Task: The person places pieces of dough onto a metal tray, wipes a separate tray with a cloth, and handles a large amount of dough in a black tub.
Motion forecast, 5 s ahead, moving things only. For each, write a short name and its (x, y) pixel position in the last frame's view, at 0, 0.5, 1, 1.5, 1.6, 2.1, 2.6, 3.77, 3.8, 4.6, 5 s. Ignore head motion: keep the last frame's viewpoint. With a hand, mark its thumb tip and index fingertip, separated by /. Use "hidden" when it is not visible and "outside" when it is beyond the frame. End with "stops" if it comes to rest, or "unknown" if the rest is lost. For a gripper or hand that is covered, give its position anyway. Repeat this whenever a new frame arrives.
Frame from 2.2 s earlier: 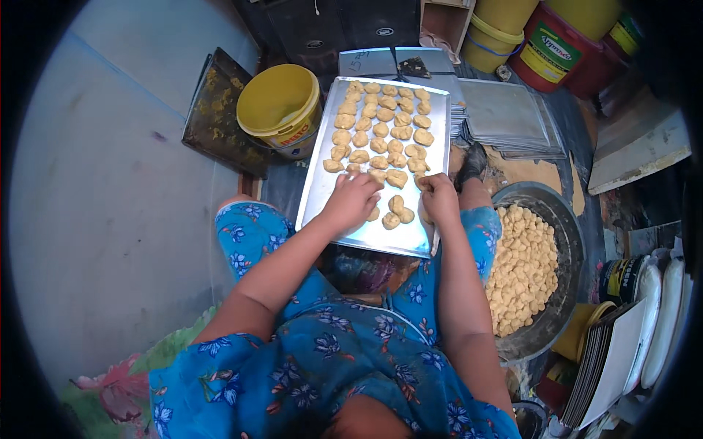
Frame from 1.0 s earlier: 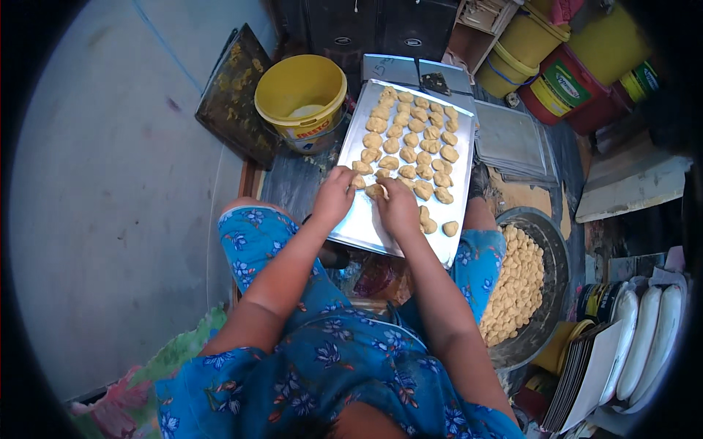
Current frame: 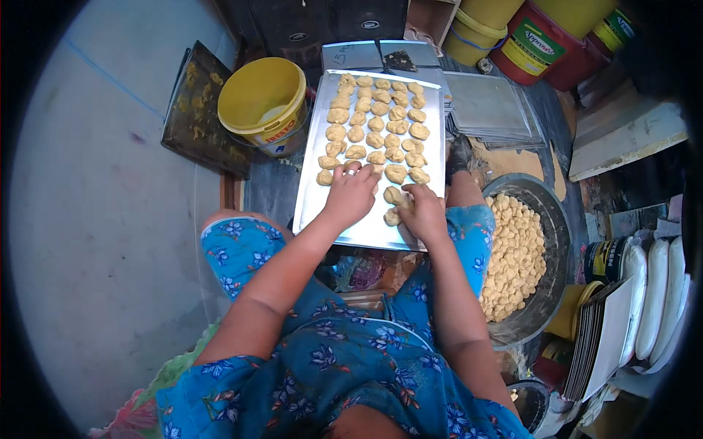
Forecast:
dough piece: (406, 202) (421, 197) (419, 195) (419, 195) (419, 195) (415, 196) stops
dough piece: (392, 217) (392, 217) (392, 217) (394, 217) (370, 207) (342, 204) stops
dough piece: hidden hidden hidden hidden (341, 202) (327, 194) hidden (324, 197) stops
left hand: (370, 190)/(379, 176) (388, 194)/(389, 188) (386, 197)/(399, 188) (357, 217)/(368, 212) (335, 208)/(343, 200) (329, 201)/(332, 187) (349, 209)/(352, 199) (508, 254)/(507, 244) (506, 257)/(505, 247) (515, 261)/(516, 260) (537, 239)/(527, 229)
right hand: (399, 205)/(405, 187) (419, 194)/(425, 188) (424, 195)/(429, 187) (390, 220)/(394, 208) (369, 210)/(371, 198) (403, 203)/(405, 187) (415, 194)/(421, 180) (474, 263)/(490, 256) (486, 256)/(504, 253) (472, 271)/(489, 261) (541, 255)/(548, 250)

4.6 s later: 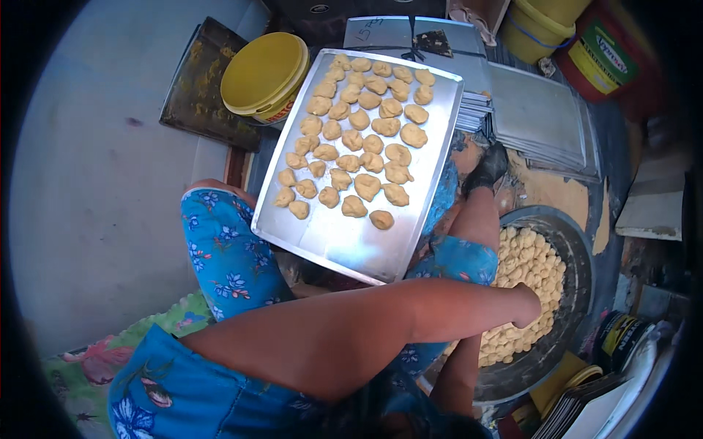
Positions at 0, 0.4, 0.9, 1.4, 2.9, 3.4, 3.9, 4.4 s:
handful of dough pieces: hidden (555, 322) (366, 273) (311, 244) (315, 263) (313, 254) (313, 253) (305, 256)
dough piece: hidden hidden hidden hidden (331, 234) (356, 234) stops
left hand: (510, 315)/(513, 313) (539, 304)/(536, 284) (373, 245)/(397, 253) (299, 222)/(320, 226) (319, 235)/(341, 244) (312, 224)/(333, 231) (312, 223)/(333, 230) (305, 226)/(327, 233)
right hand: (474, 299)/(497, 295) (542, 320)/(555, 315) (369, 282)/(390, 247) (329, 236)/(334, 223) (366, 236)/(372, 221) (389, 227)/(400, 210) (416, 178)/(422, 158) (431, 112)/(444, 99)

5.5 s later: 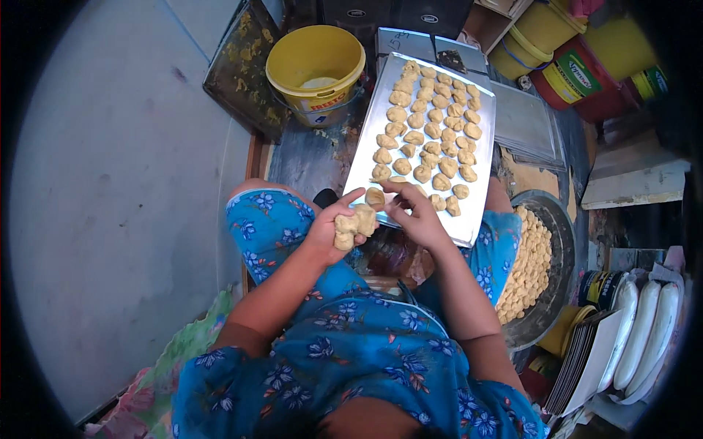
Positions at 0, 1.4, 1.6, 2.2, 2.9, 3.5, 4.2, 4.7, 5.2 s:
handful of dough pieces: (355, 225) (371, 222) (376, 231) (378, 230) (396, 228) (412, 233) hidden hidden hidden
left hand: (348, 205)/(365, 188) (365, 204)/(386, 194) (376, 210)/(393, 199) (377, 205)/(393, 204) (401, 208)/(406, 200) (424, 219)/(431, 210) (441, 198)/(440, 194) (440, 224)/(435, 218) (434, 223)/(436, 219)
right hand: (386, 207)/(381, 195) (397, 213)/(398, 202) (402, 221)/(402, 211) (415, 210)/(419, 199) (429, 211)/(432, 205) (454, 218)/(454, 210) (460, 211)/(460, 201) (459, 193)/(461, 183) (461, 203)/(458, 194)

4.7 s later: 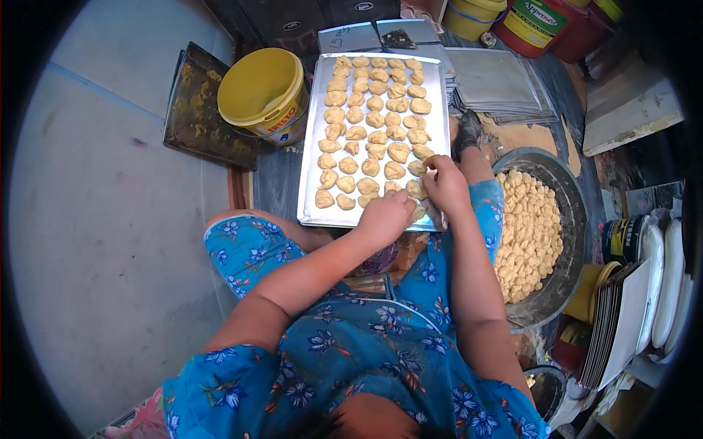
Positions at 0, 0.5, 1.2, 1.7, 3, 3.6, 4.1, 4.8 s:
empty metal baking tray: (490, 79) (490, 79) (490, 79) (490, 79) (490, 79) (490, 79) (484, 79) (516, 89)
left hand: (411, 213)/(405, 207) (406, 212)/(408, 208) (354, 201)/(349, 189) (355, 205)/(353, 194) (459, 162)/(477, 182) (461, 110)/(438, 64) (322, 134)/(305, 115) (316, 124)/(300, 102)
right hand: (426, 176)/(427, 164) (430, 185)/(425, 177) (420, 195)/(418, 178) (431, 134)/(430, 125) (626, 270)/(634, 244) (508, 142)/(512, 132) (469, 111)/(463, 122) (537, 116)/(536, 116)

